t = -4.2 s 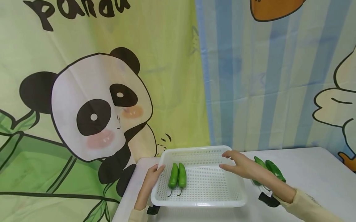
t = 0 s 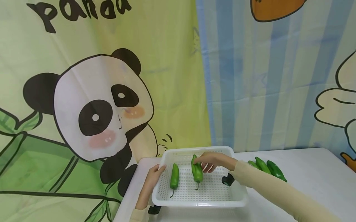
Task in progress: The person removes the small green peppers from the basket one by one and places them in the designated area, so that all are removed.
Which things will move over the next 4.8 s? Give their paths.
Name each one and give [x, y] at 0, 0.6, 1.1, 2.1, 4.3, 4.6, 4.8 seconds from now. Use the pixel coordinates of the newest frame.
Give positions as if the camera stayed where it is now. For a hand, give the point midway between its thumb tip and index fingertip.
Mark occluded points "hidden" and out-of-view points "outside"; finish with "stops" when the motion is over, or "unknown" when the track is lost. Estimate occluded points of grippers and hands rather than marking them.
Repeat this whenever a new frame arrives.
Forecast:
small green pepper: [197, 170] [203, 168] [216, 163] [250, 164] hidden [289, 175] [289, 175]
right hand: [195, 167] [201, 165] [214, 160] [246, 159] unknown

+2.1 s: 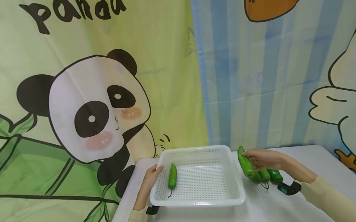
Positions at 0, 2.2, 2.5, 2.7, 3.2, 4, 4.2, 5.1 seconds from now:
small green pepper: [246, 163] hidden [284, 172] stops

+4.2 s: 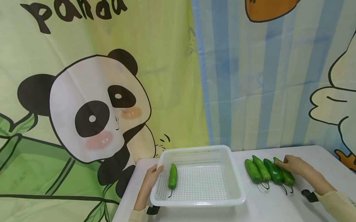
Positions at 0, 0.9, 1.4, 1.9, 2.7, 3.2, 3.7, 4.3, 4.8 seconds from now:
right hand: [280, 165] [263, 159] [254, 160] [239, 160] [215, 167] [199, 171] [191, 167] [180, 173] [176, 175]

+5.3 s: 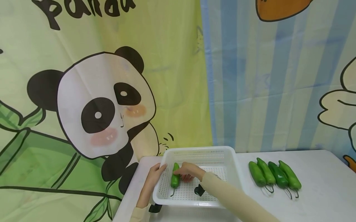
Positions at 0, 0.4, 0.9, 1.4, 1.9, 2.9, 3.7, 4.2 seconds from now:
small green pepper: [176, 176] [176, 176] [176, 176] [177, 174] [178, 174] [185, 172] [210, 169] [226, 168]
right hand: [176, 177] [174, 175] [175, 176] [176, 174] [176, 174] [182, 172] [206, 167] [222, 166]

